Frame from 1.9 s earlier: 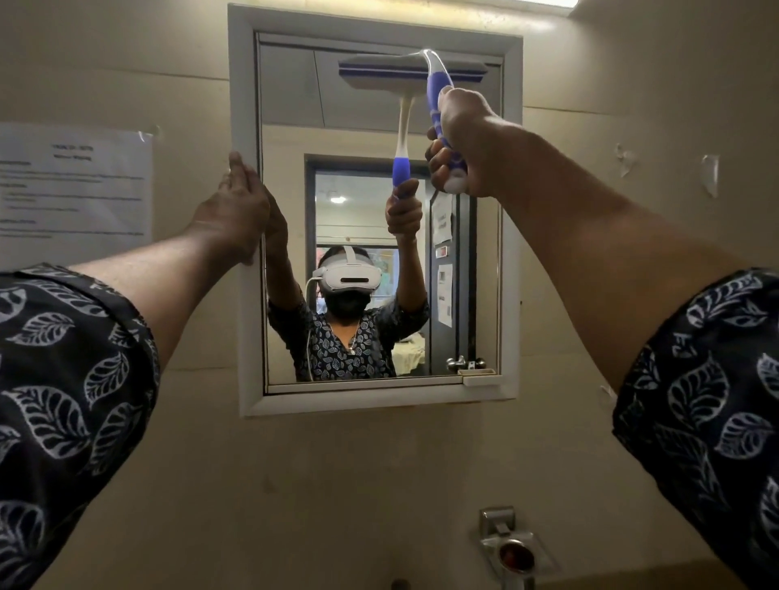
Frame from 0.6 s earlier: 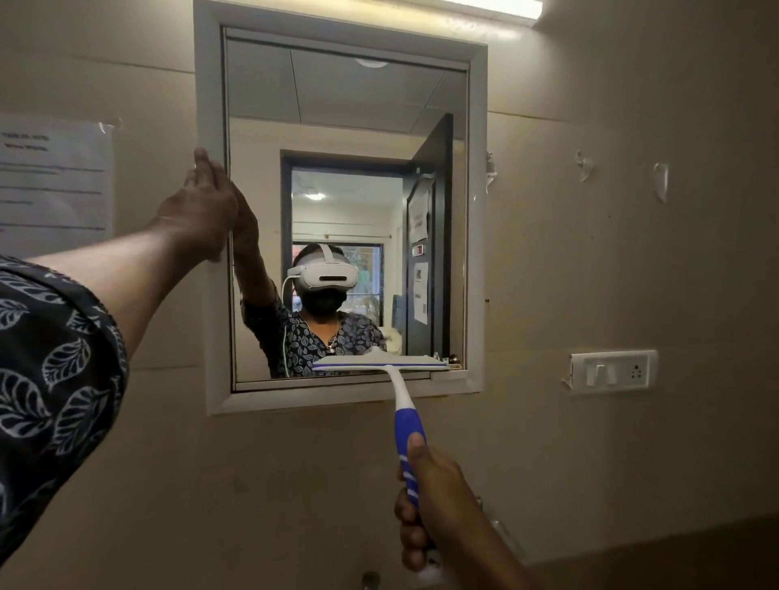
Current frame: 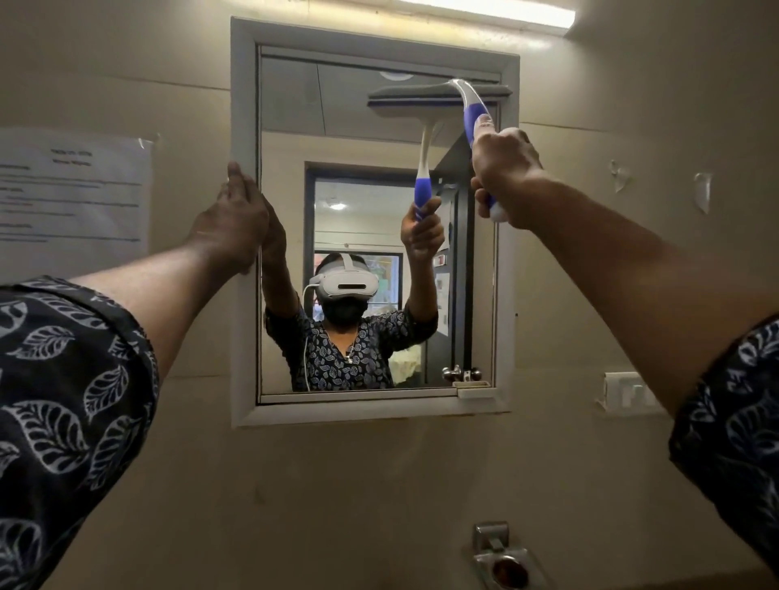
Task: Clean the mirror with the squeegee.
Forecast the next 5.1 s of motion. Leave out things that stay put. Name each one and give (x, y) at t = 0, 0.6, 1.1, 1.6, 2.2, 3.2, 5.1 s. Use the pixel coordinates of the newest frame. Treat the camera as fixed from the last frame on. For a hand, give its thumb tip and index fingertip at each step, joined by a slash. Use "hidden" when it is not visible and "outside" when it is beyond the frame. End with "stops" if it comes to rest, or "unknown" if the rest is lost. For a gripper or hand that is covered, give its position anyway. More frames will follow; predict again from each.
blue and white squeegee: (475, 110) (477, 90) (467, 257) (464, 457) (430, 187) (342, 150) (424, 113)
right hand: (482, 118)/(470, 152) (488, 86)/(486, 135) (464, 263)/(461, 284) (465, 470)/(464, 493) (427, 197)/(417, 225) (330, 185)/(323, 218) (421, 120)/(411, 156)

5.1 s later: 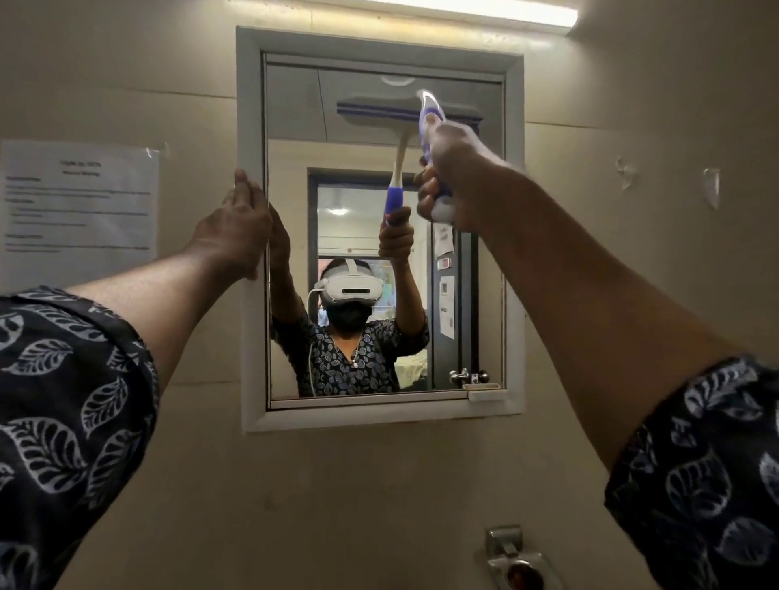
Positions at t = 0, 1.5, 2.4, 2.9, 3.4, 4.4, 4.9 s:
blue and white squeegee: (431, 114) (471, 110) (473, 248) (470, 465) (441, 205) (351, 139) (364, 220)
right hand: (428, 121)/(418, 158) (471, 115)/(471, 143) (468, 257)/(465, 272) (460, 486)/(462, 495) (433, 227)/(431, 243) (343, 153)/(355, 173) unknown

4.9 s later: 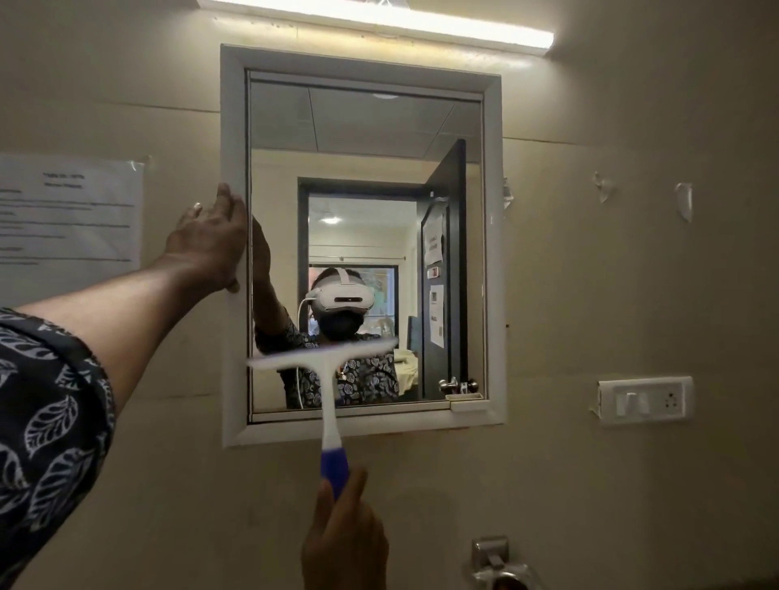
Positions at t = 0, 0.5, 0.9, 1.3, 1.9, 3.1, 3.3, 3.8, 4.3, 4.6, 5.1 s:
blue and white squeegee: (343, 234) (357, 329) (424, 124) (426, 133) (428, 290) (437, 456) (469, 259) (458, 118) (437, 110) (441, 138) (450, 453)

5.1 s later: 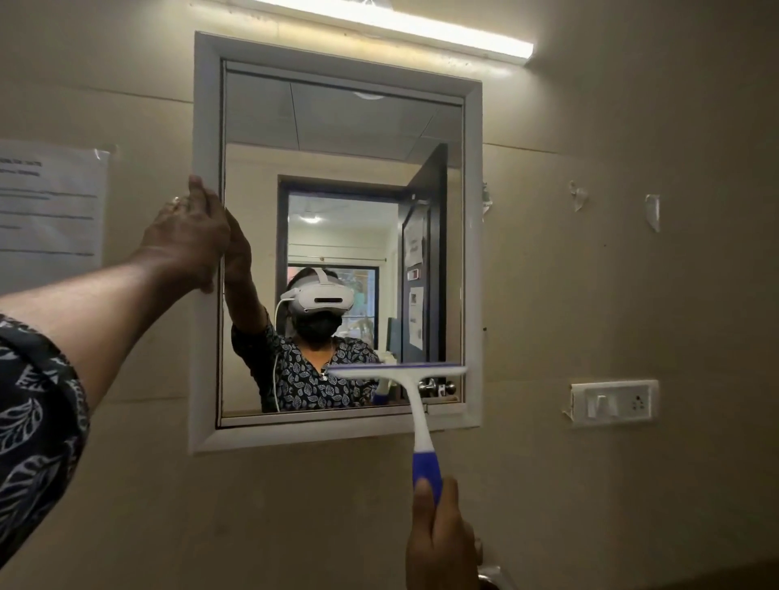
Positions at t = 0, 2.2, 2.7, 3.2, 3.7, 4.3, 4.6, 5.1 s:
blue and white squeegee: (425, 457) hidden hidden hidden (378, 104) (375, 115) (380, 177) (365, 384)

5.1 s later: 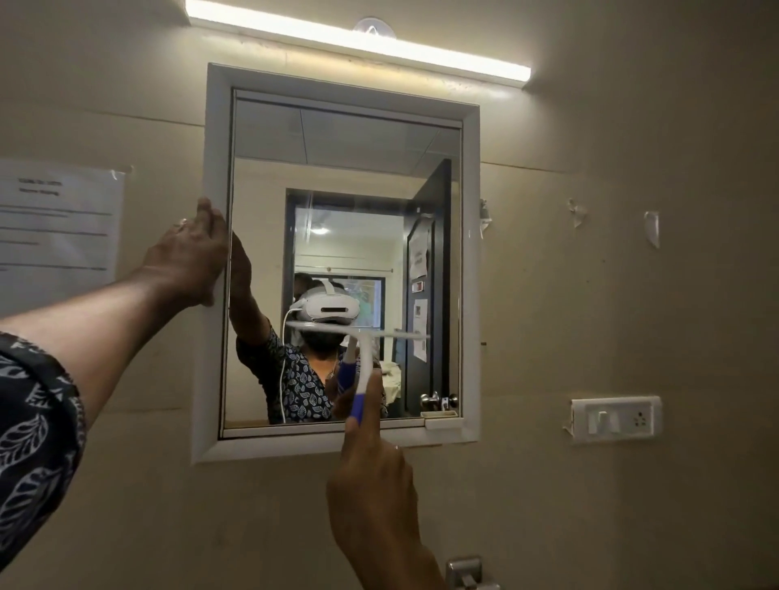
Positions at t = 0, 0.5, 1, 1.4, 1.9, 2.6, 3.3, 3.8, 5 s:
blue and white squeegee: (362, 398) (363, 467) (402, 158) (422, 132) (422, 173) (418, 455) (382, 240) (315, 119) hidden
right hand: (338, 428)/(382, 369) (345, 470)/(378, 422) (403, 156)/(401, 143) (422, 135)/(419, 115) (421, 177)/(422, 148) (409, 474)/(419, 425) (378, 251)/(375, 213) (310, 130)/(304, 102) unknown

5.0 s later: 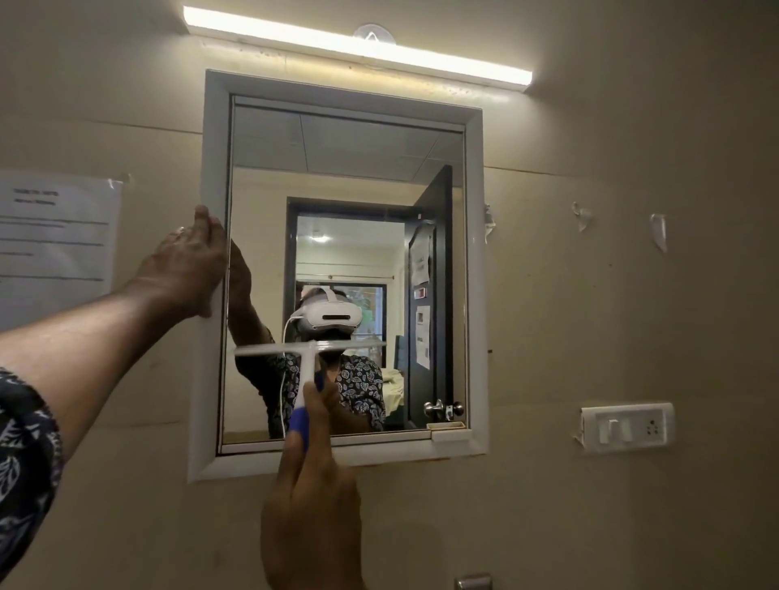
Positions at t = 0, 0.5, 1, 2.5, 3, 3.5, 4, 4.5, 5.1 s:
blue and white squeegee: hidden hidden hidden (405, 433) (412, 391) (433, 144) (428, 171) (431, 344) (438, 438)

